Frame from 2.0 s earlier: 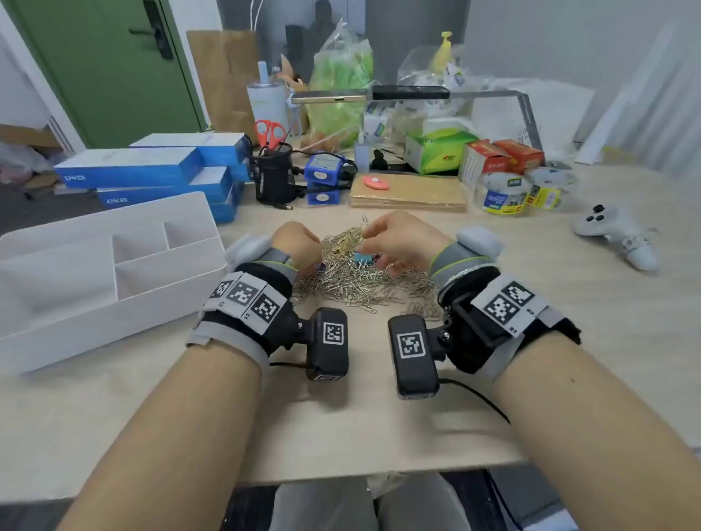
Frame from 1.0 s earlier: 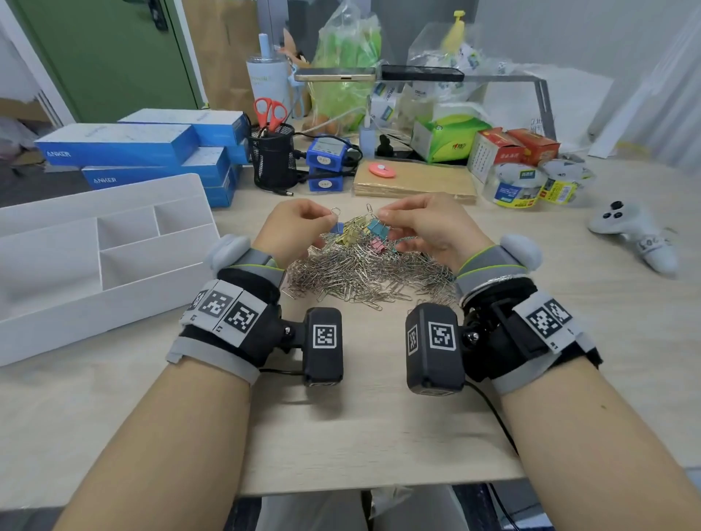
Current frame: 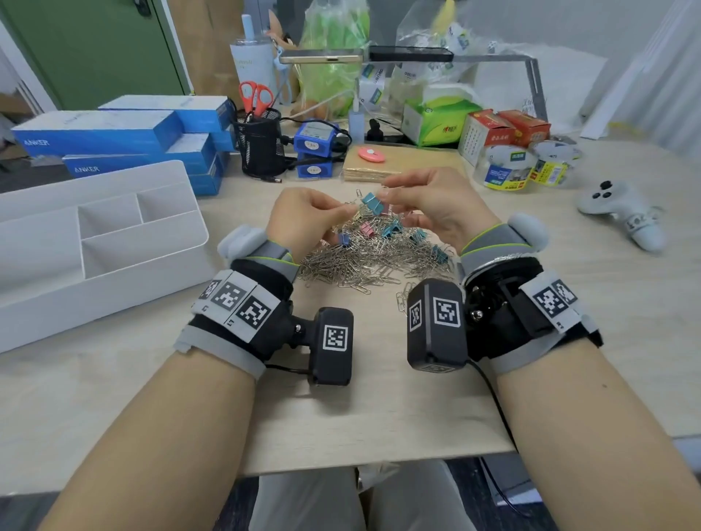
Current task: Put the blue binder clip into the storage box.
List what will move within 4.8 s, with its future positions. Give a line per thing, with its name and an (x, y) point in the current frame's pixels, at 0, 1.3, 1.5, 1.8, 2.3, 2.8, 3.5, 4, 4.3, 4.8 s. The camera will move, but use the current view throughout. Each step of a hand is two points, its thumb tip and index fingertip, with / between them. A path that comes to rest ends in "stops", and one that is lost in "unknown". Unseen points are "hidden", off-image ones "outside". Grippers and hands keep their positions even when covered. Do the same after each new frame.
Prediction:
teal binder clip: (372, 204) (369, 222) (365, 227) (384, 240) hidden hidden hidden hidden hidden hidden
teal binder clip: (417, 235) (422, 208) (409, 210) (399, 214) (382, 222) (365, 228) hidden hidden hidden hidden
teal binder clip: (439, 255) (439, 255) (439, 255) (439, 255) (439, 256) (418, 218) (344, 213) (344, 214) (348, 218) (352, 235)
teal binder clip: (390, 230) (390, 230) (390, 230) (390, 230) (390, 230) (390, 230) (390, 230) (381, 208) (379, 203) (361, 206)
left hand: (356, 206)/(351, 214) (378, 197)/(384, 216) (368, 204)/(381, 212) (408, 199)/(411, 220) (377, 207)/(384, 216) (360, 218)/(375, 224) (338, 188)/(345, 205) (338, 193)/(341, 201) (341, 196)/(341, 203) (358, 174)/(367, 206)
right hand: (373, 197)/(379, 188) (409, 193)/(414, 193) (402, 194)/(411, 195) (396, 193)/(397, 201) (437, 240)/(455, 243) (421, 202)/(431, 209) (386, 188)/(395, 196) (390, 201)/(396, 205) (386, 193)/(390, 199) (364, 187)/(373, 190)

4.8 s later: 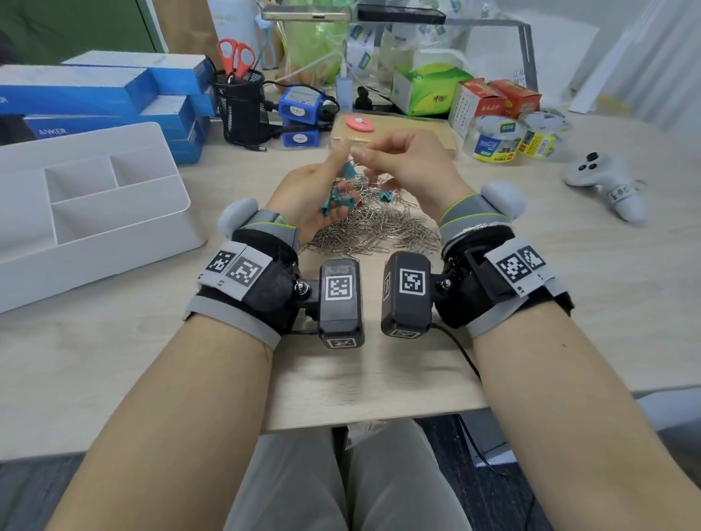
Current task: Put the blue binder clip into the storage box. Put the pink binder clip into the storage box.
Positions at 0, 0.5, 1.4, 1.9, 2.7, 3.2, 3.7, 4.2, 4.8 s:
teal binder clip: (340, 200) (336, 200) (334, 204) (289, 199) outside hidden hidden hidden hidden
teal binder clip: (348, 171) (342, 170) (340, 174) (300, 169) outside hidden hidden hidden hidden
teal binder clip: (386, 196) (386, 196) (383, 168) (330, 156) (33, 186) (30, 240) hidden hidden hidden
left hand: (346, 137)/(355, 173) (343, 158)/(346, 172) (343, 160)/(346, 176) (300, 149)/(306, 168) outside outside (136, 140)/(145, 130) (321, 181)/(316, 183) (335, 197)/(339, 184)
right hand: (352, 151)/(361, 154) (371, 184)/(375, 176) (393, 160)/(390, 155) (342, 154)/(332, 146) (25, 171)/(49, 168) outside/(23, 194) (199, 164)/(199, 168) (348, 179)/(351, 176) (352, 187)/(352, 184)

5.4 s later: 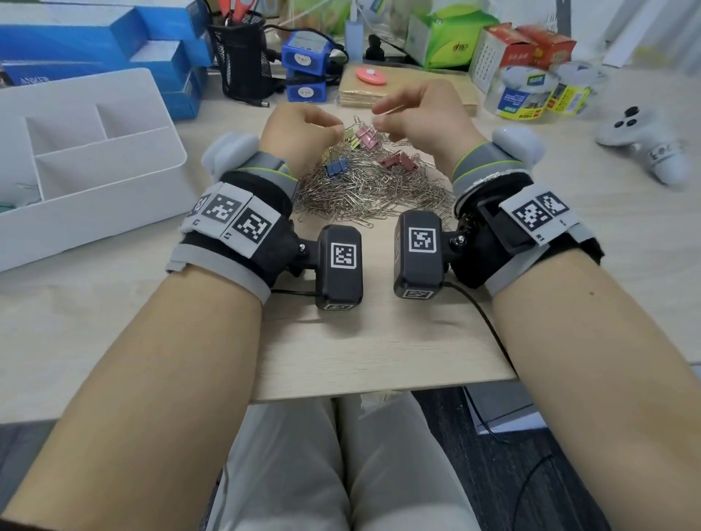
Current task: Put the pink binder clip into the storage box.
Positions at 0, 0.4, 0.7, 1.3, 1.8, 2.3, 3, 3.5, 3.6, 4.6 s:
pink binder clip: (366, 138) (351, 117) (348, 119) (331, 137) hidden hidden hidden hidden hidden hidden
pink binder clip: (390, 161) (390, 161) (390, 161) (390, 161) (382, 111) (363, 116) hidden hidden hidden hidden
pink binder clip: (406, 163) (406, 163) (406, 163) (406, 163) (406, 163) (406, 163) (389, 124) (371, 116) (368, 119) hidden
left hand: (343, 121)/(344, 122) (350, 115)/(345, 107) (355, 114)/(358, 108) (318, 109)/(340, 115) (337, 80)/(340, 125) (366, 107)/(349, 124) (343, 124)/(364, 128) (354, 97)/(355, 117) (364, 101)/(365, 123) (80, 51)/(99, 73)
right hand: (375, 123)/(375, 116) (367, 114)/(367, 108) (357, 111)/(356, 117) (382, 141)/(388, 135) (391, 105)/(385, 113) (372, 117)/(388, 130) (403, 114)/(393, 113) (381, 117)/(385, 109) (372, 116)/(376, 111) (174, 113)/(174, 117)

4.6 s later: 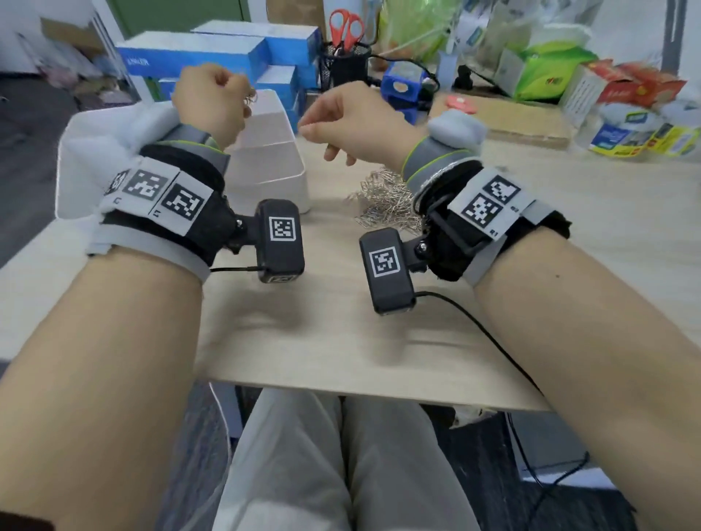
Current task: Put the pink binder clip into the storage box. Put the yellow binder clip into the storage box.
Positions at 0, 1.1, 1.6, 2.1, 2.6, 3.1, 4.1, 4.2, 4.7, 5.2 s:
yellow binder clip: hidden hidden hidden hidden hidden (421, 159) (395, 150) (397, 156) hidden hidden
yellow binder clip: hidden hidden hidden hidden (426, 165) (438, 162) (426, 132) (425, 129) (396, 149) (396, 158)
left hand: (237, 76)/(250, 95) (217, 98)/(215, 114) (364, 105)/(364, 123) (406, 165)/(408, 176) (411, 173)/(418, 170) (428, 152)/(413, 153) (387, 150)/(406, 148) (387, 143)/(411, 161) (394, 116)/(401, 148) (399, 139)/(395, 147)
right hand: (304, 131)/(300, 134) (292, 165)/(288, 168) (423, 128)/(428, 133) (411, 169)/(423, 174) (426, 182)/(428, 179) (427, 146)/(427, 148) (441, 131)/(441, 126) (439, 124)/(443, 120) (458, 129)/(453, 136) (430, 158)/(421, 151)

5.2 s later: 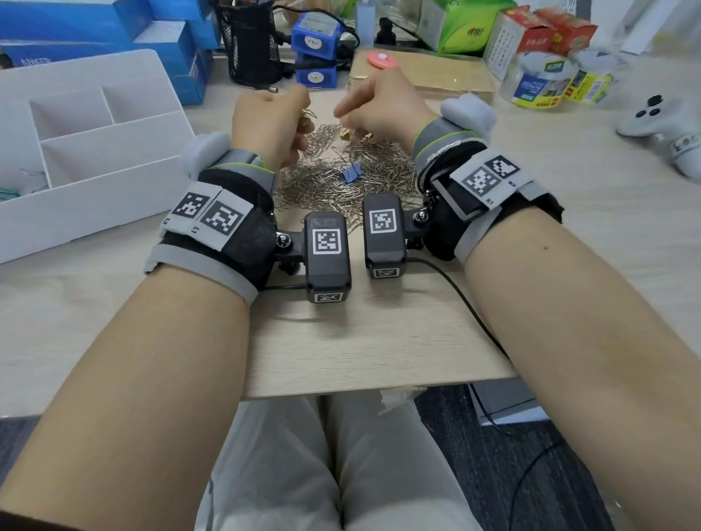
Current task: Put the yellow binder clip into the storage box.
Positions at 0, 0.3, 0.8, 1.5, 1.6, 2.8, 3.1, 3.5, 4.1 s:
yellow binder clip: (345, 134) (344, 135) (327, 91) hidden hidden hidden hidden hidden hidden
yellow binder clip: hidden hidden (355, 123) (355, 123) (354, 123) (335, 118) (320, 126) (314, 128) hidden
yellow binder clip: (366, 137) (366, 137) (366, 137) (366, 137) (366, 137) (366, 137) (366, 137) (357, 120) hidden
left hand: (305, 101)/(300, 109) (307, 87)/(315, 122) (308, 88)/(309, 117) (319, 100)/(321, 103) (313, 102)/(316, 103) (335, 81)/(345, 109) (320, 91)/(328, 113) (324, 80)/(328, 116) (345, 77)/(344, 103)
right hand: (347, 121)/(337, 114) (346, 124)/(344, 122) (345, 93)/(341, 84) (363, 100)/(361, 92) (355, 122)/(352, 106) (336, 108)/(342, 100) (356, 111)/(356, 104) (364, 105)/(362, 110) (343, 87)/(340, 90)

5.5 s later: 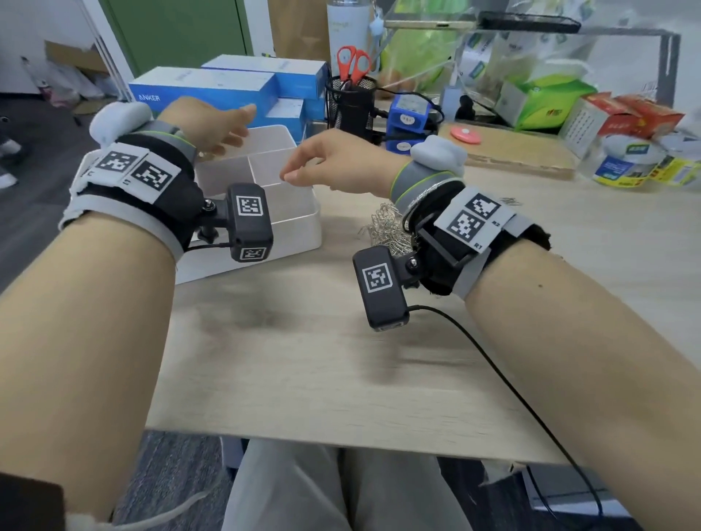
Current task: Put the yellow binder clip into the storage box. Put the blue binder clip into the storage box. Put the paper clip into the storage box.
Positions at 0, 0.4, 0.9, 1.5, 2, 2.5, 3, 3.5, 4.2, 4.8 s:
blue binder clip: (446, 240) (446, 240) (446, 240) (446, 240) (438, 200) (379, 164) (304, 169) (278, 165) hidden hidden
left hand: (258, 98)/(254, 135) (256, 113)/(257, 138) (367, 117)/(373, 118) (431, 204)/(423, 211) (434, 177)/(430, 196) (289, 145)/(284, 150) (284, 119)/(253, 155) (275, 128)/(266, 165) (404, 195)/(389, 196) (442, 189)/(424, 210)
right hand: (292, 175)/(289, 178) (296, 191)/(291, 195) (406, 173)/(400, 175) (428, 222)/(433, 223) (443, 187)/(445, 192) (388, 146)/(390, 153) (307, 152)/(311, 156) (284, 157)/(281, 157) (427, 203)/(432, 194) (504, 221)/(523, 209)

